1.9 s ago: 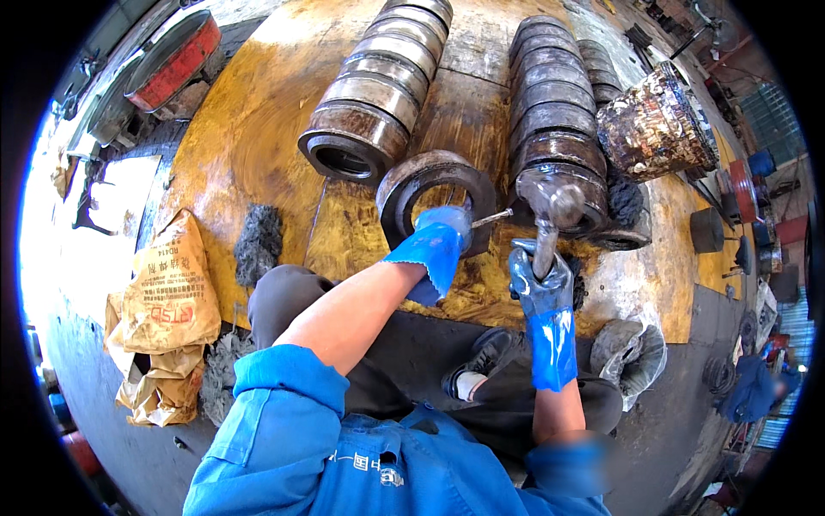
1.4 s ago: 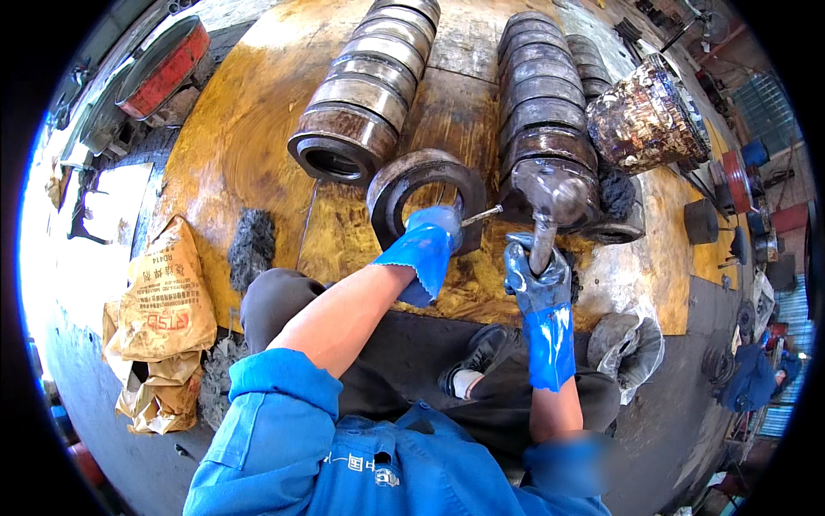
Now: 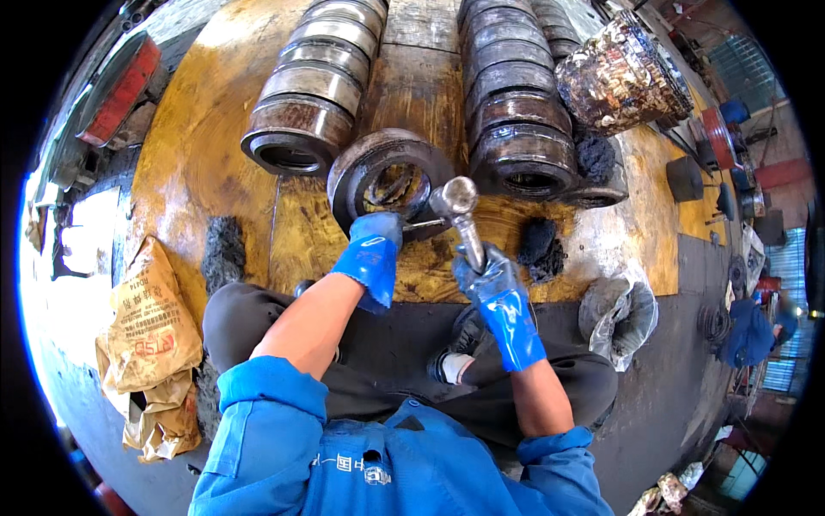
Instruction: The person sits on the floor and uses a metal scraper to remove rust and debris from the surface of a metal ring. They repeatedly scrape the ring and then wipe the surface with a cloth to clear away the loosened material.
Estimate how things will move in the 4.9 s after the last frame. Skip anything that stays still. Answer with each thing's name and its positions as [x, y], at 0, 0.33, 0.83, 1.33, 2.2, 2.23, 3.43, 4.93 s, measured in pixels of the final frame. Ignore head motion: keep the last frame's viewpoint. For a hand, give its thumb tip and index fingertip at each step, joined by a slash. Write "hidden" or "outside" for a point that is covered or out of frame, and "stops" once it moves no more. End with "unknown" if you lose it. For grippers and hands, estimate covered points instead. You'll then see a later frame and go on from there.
hammer: [463, 219] [520, 216] [585, 269] hidden hidden hidden hidden hidden
thin steel punch rod: [419, 226] [425, 237] [428, 253] [463, 257] [582, 254] [585, 255] [574, 248] [582, 212]
heavy steel bearing housing: [391, 184] [393, 189] [402, 190] [402, 190] [396, 199] [399, 199] [419, 231] [411, 237]
flat metal scraper: hidden hidden [401, 236] [434, 223] [538, 199] [541, 200] [540, 193] [530, 162]
left hand: [394, 232]/[393, 228] [397, 235]/[396, 233] [389, 254]/[399, 239] [421, 250]/[430, 234] [390, 130]/[380, 124] [392, 130]/[384, 126] [437, 215]/[422, 188] [384, 191]/[399, 183]
right hand: [460, 263]/[466, 261] [542, 247]/[547, 243] [592, 292]/[593, 291] [531, 258]/[529, 218] [563, 231]/[554, 222] [566, 231]/[556, 222] [562, 228]/[550, 215] [560, 189]/[551, 190]

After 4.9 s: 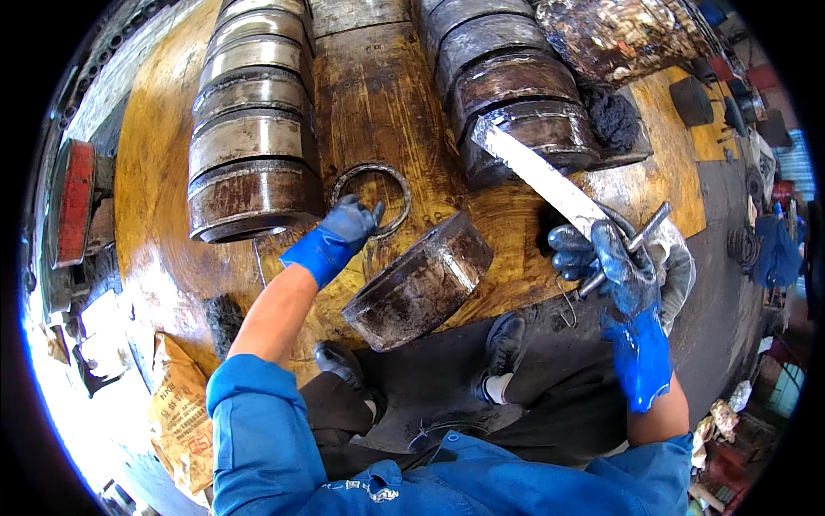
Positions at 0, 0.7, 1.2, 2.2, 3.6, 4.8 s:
thin steel punch rod: [628, 249] [569, 249] [599, 299] [694, 360] [481, 327] [550, 345]
flat metal scraper: [544, 179] [489, 201] [542, 239] [663, 285] [301, 305] [434, 333]
thin metal ring: [371, 200] [377, 152] [514, 201] [218, 108] [69, 268] [144, 199]
left hand: [365, 220]/[379, 204] [367, 201]/[361, 119] [359, 305]/[302, 182] [158, 214]/[179, 196] [174, 317]/[210, 262] [136, 248]/[162, 220]
right hand: [597, 225]/[579, 209] [559, 220]/[516, 222] [605, 287]/[551, 257] [688, 359]/[644, 316] [436, 340]/[392, 316] [518, 333]/[488, 369]

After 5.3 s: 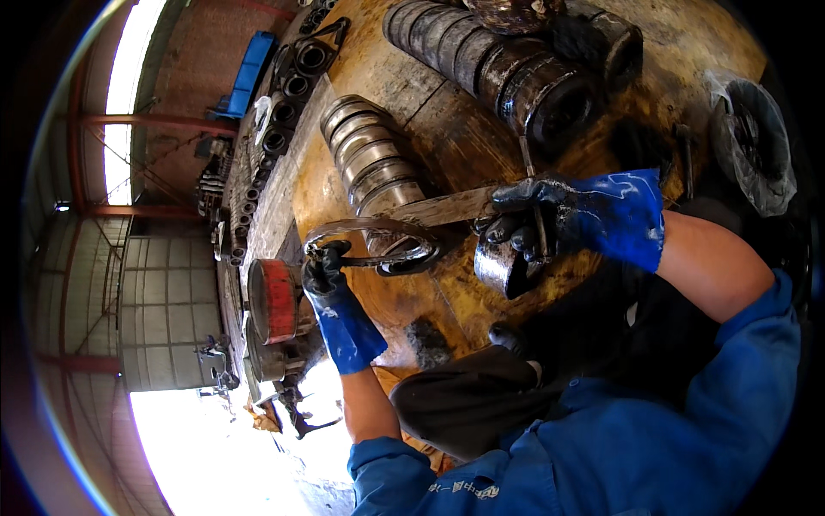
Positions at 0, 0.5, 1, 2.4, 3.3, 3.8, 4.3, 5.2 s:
thin steel punch rod: [534, 193] [541, 192] [529, 188] [493, 186] [497, 241] [502, 269] [508, 260] [524, 175]
flat metal scraper: [442, 209] [456, 205] [453, 201] [433, 156] [399, 217] [415, 224] [421, 219] [453, 180]
thin metal ring: [370, 244] [391, 245] [415, 234] [359, 192] [406, 210] [414, 223] [415, 230] [369, 205]
left hand: [333, 251]/[330, 243] [348, 246]/[349, 238] [381, 228]/[382, 227] [350, 237]/[354, 227] [384, 232]/[385, 230] [394, 240]/[389, 242] [398, 243]/[386, 245] [355, 236]/[360, 235]
right hand: [499, 199]/[486, 224] [521, 201]/[507, 222] [537, 183]/[519, 200] [457, 186]/[441, 193] [472, 226]/[441, 210] [488, 227]/[453, 219] [495, 208]/[459, 206] [495, 185]/[485, 178]

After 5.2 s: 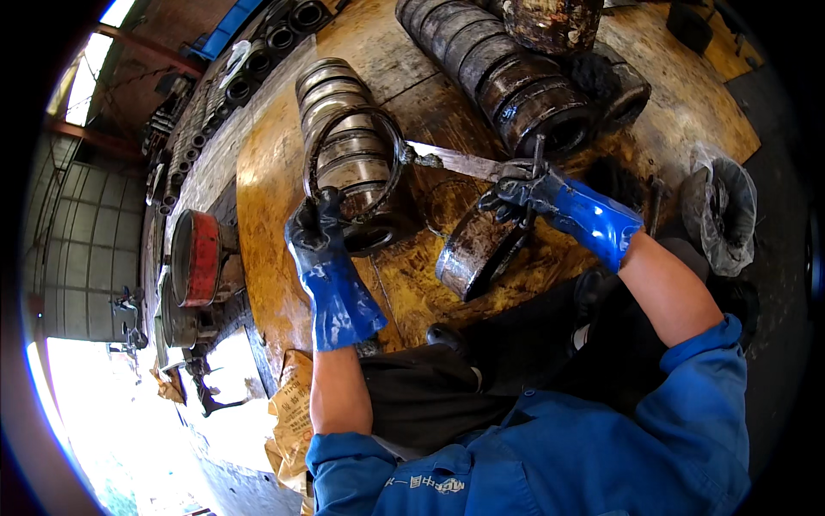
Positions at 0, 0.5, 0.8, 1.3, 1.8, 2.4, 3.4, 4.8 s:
thin steel punch rod: [534, 178] [508, 201] [507, 197] [550, 157] [539, 181] [536, 183] [561, 176] [592, 151]
flat metal scraper: [458, 163] [439, 177] [434, 175] [461, 165] [440, 194] [438, 193] [461, 184] [503, 169]
thin metal ring: [355, 165] [328, 146] [321, 144] [336, 149] [353, 159] [349, 137] [367, 144] [440, 202]
left hand: [330, 195]/[333, 196] [313, 194]/[316, 188] [312, 200]/[316, 191] [315, 200]/[321, 190] [325, 199]/[338, 191] [361, 193]/[363, 176] [357, 196]/[365, 187] [364, 208]/[365, 200]
right hand: [504, 179]/[489, 171] [468, 203]/[459, 204] [465, 190]/[456, 202] [514, 156]/[506, 170] [508, 170]/[499, 186] [500, 171]/[491, 194] [533, 158]/[524, 177] [578, 129]/[562, 153]

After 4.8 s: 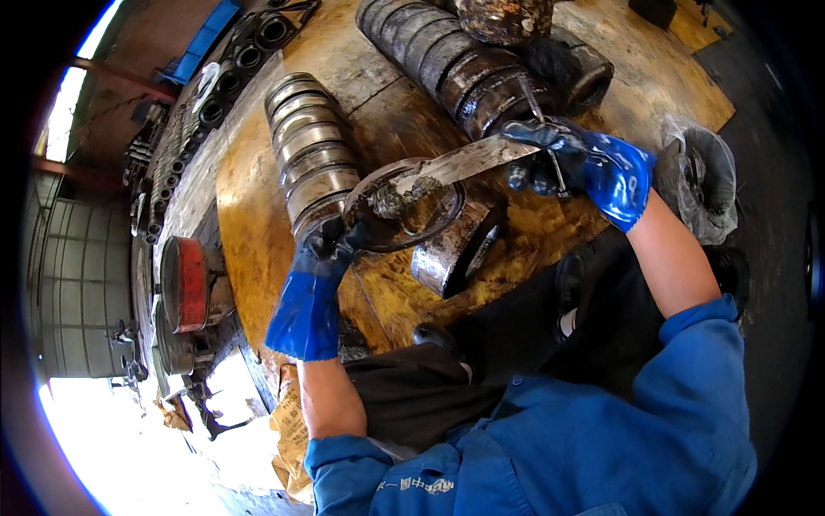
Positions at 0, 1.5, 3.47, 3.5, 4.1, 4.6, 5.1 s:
thin steel punch rod: [545, 135] [551, 135] [696, 255] [698, 261] [712, 260] [669, 225] [525, 146]
flat metal scraper: [458, 165] [447, 135] [701, 222] [704, 226] [716, 228] [757, 226] [441, 105]
thin metal ring: [404, 204] [389, 182] [329, 178] [331, 177] [328, 182] [333, 154] [334, 157]
left hand: [331, 218]/[332, 210] [342, 216]/[347, 205] [308, 219]/[315, 209] [309, 217]/[316, 208] [318, 220]/[324, 213] [316, 206]/[322, 201] [321, 206]/[321, 198]
right hand: [528, 116]/[515, 141] [517, 112]/[502, 136] [704, 246]/[706, 252] [707, 252]/[708, 256] [715, 250]/[710, 255] [759, 244]/[752, 236] [494, 104]/[472, 120]

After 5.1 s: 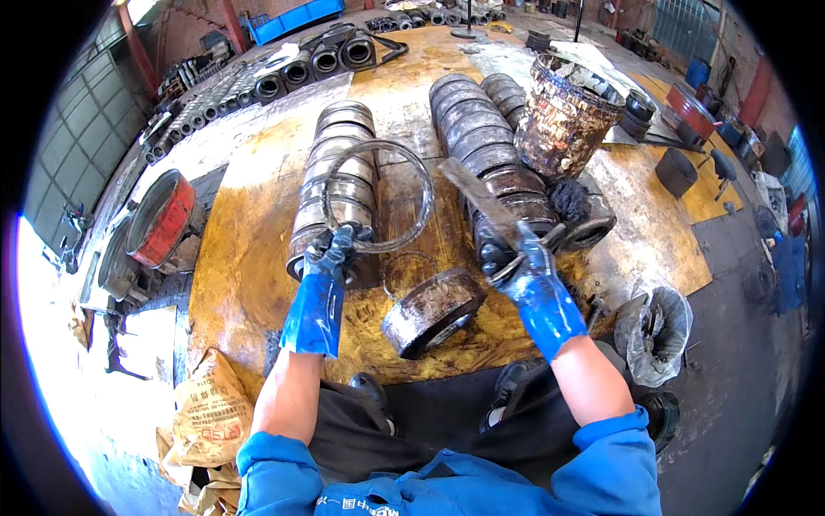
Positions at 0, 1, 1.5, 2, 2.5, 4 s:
thin steel punch rod: [526, 255] [502, 301] [493, 313] [514, 266] [517, 279] [486, 310]
flat metal scraper: [481, 200] [435, 234] [433, 249] [461, 237] [458, 251] [434, 268]
thin metal ring: [378, 196] [383, 244] [394, 261] [386, 236] [376, 211] [371, 194]
left hand: [348, 228]/[348, 222] [357, 254]/[354, 255] [366, 265]/[360, 266] [357, 251]/[355, 243] [348, 233]/[349, 231] [353, 236]/[352, 226]
right hand: [518, 217]/[497, 221] [497, 268]/[475, 248] [498, 276]/[474, 260] [494, 271]/[487, 251] [489, 267]/[479, 265] [461, 289]/[442, 291]

